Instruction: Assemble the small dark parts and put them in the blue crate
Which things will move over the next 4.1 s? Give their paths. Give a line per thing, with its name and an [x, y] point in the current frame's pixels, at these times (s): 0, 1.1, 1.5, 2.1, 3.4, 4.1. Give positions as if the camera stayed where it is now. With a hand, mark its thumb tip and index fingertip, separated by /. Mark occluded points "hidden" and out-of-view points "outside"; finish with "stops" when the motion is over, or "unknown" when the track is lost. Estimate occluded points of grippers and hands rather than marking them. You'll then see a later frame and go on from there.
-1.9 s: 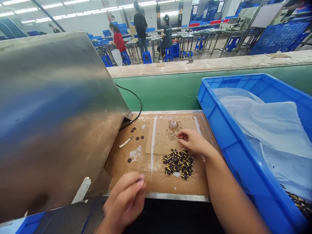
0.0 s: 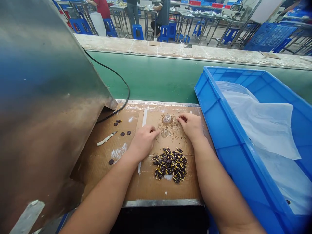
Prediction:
black and yellow plastic part: [177, 118] [170, 114] [170, 114] [172, 114] [170, 127] [161, 132]
left hand: [155, 135]/[160, 134] [156, 133]/[158, 134] [157, 133]/[157, 134] [159, 132]/[160, 132] [158, 128]/[155, 126] [156, 130]/[155, 128]
right hand: [179, 118]/[177, 118] [172, 114]/[169, 112] [172, 114]/[169, 113] [175, 113]/[172, 112] [173, 127]/[170, 124] [165, 136]/[162, 130]

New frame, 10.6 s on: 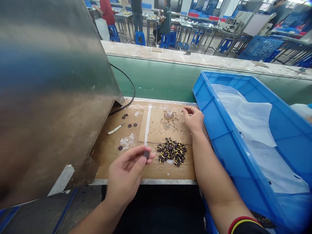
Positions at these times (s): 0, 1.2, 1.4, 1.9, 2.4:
black and yellow plastic part: [183, 110] [171, 122] [173, 121] [170, 120] [167, 120]
small dark round disc: [146, 155] [165, 120] stops
left hand: [144, 158]/[142, 148] [167, 124]/[166, 120] [166, 122]/[164, 120] [163, 120]/[160, 120] [164, 121]/[161, 121]
right hand: [184, 110]/[183, 109] [174, 121]/[173, 120] [175, 119]/[174, 120] [171, 123]/[170, 119] [170, 124]/[167, 119]

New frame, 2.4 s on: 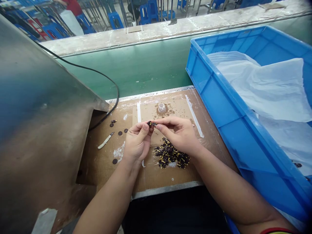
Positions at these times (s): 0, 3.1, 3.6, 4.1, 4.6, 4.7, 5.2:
black and yellow plastic part: hidden hidden [166, 141] [164, 122] [163, 103] stops
right hand: [158, 128]/[153, 122] [207, 213]/[200, 210] [169, 139]/[171, 140] [166, 125]/[162, 124] [165, 101]/[163, 100] stops

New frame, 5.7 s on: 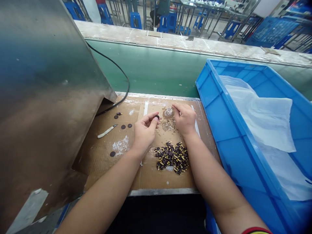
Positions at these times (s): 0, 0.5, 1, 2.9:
black and yellow plastic part: [173, 107] [179, 107] [170, 121] [169, 118]
small dark round disc: [157, 117] [158, 117] [165, 119] [164, 116]
left hand: [159, 118]/[158, 113] [161, 119]/[158, 113] [166, 122]/[163, 119] [160, 120]/[161, 114]
right hand: [174, 107]/[171, 105] [181, 107]/[178, 105] [173, 118]/[171, 118] [172, 123]/[169, 119]

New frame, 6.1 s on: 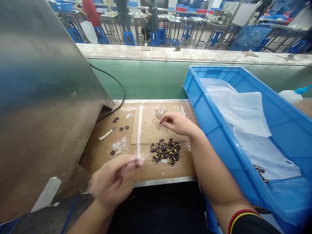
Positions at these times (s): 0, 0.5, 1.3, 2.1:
black and yellow plastic part: [160, 123] [166, 107] [162, 107] [160, 118]
left hand: [133, 165]/[131, 159] [153, 118]/[150, 114] [153, 120]/[152, 116] [153, 119]/[151, 114]
right hand: [164, 124]/[161, 125] [167, 107]/[166, 106] [164, 107]/[160, 106] [162, 116]/[161, 116]

